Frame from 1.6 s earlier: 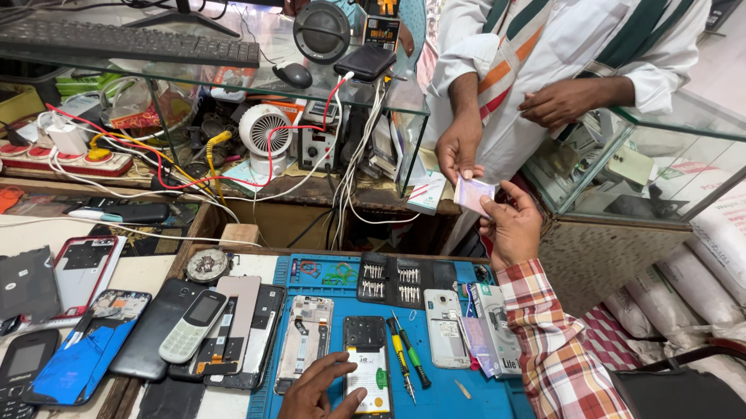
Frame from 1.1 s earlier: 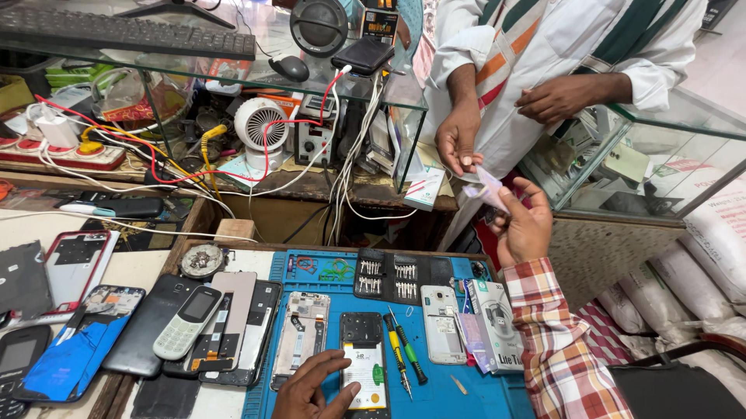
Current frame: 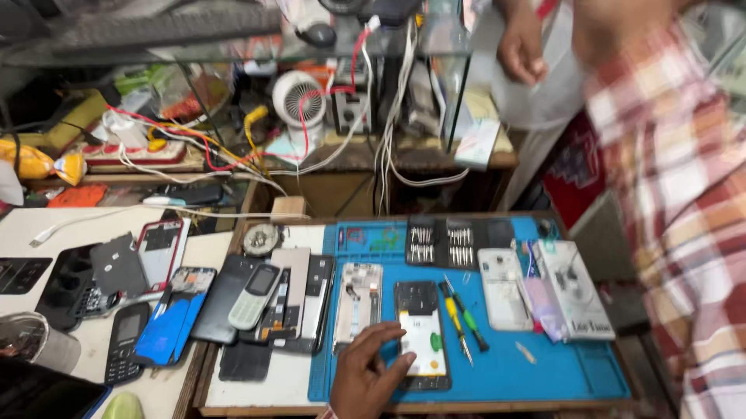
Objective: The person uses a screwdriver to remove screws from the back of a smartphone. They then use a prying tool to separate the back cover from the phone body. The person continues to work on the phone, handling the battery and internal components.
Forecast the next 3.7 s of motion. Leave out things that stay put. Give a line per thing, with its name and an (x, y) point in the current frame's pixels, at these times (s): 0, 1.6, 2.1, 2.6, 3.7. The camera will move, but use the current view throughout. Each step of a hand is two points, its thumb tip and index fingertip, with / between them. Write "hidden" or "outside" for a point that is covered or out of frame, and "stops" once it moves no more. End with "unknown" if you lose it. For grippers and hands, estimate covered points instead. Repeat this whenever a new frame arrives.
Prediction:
folded pale purple banknote: hidden (512, 21) outside hidden hidden
right hand: (545, 36)/(544, 27) (529, 23)/(540, 19) outside (458, 35)/(460, 32) (453, 344)/(464, 331)

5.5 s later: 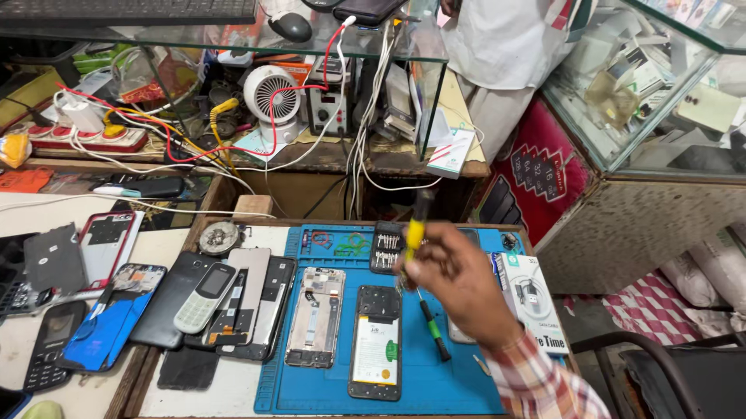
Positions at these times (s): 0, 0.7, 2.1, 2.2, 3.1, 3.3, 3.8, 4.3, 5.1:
yellow and black screwdriver: (414, 239) (429, 311) (424, 323) (426, 324) (426, 324) (426, 324) (426, 324) (422, 320) (443, 332)
right hand: (412, 265)/(407, 237) (424, 333)/(429, 305) (418, 339)/(425, 322) (418, 335)/(428, 316) (469, 244)/(452, 200) (433, 343)/(410, 299) (434, 333)/(439, 314) (427, 337)/(436, 329) (432, 354)/(464, 294)

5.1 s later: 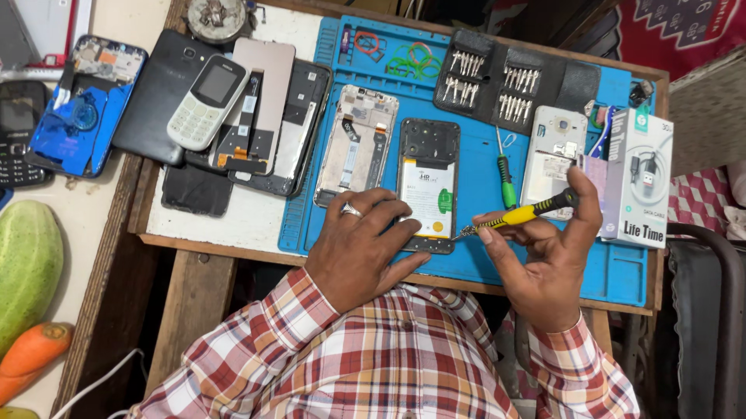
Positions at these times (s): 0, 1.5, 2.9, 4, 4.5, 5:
yellow and black screwdriver: (519, 215) (489, 233) (486, 230) (482, 231) (479, 222) (486, 220)
right hand: (488, 233)/(568, 172) (464, 246)/(517, 215) (460, 240)/(518, 207) (459, 240)/(515, 209) (458, 238)/(505, 204) (458, 232)/(518, 198)

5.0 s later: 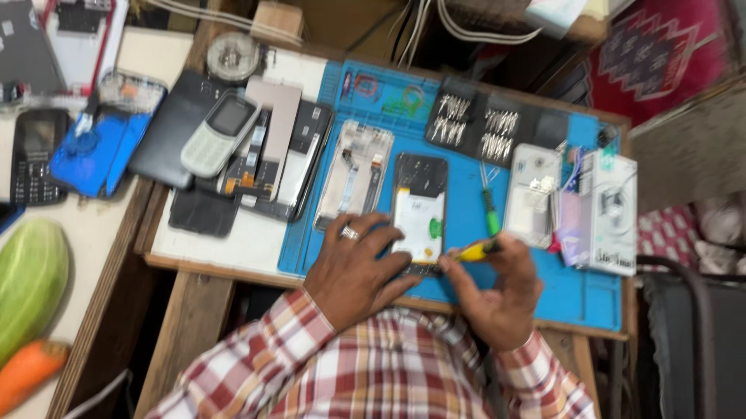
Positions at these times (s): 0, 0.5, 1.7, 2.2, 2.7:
yellow and black screwdriver: (473, 253) (461, 266) (461, 265) (456, 273) (468, 284)
left hand: (412, 288)/(399, 268) (409, 298)/(402, 268) (151, 99)/(297, 43) (138, 61)/(255, 16) (471, 51)/(475, 57)
right hand: (448, 264)/(501, 232) (440, 280)/(486, 248) (444, 274)/(492, 246) (441, 279)/(484, 254) (451, 291)/(495, 271)

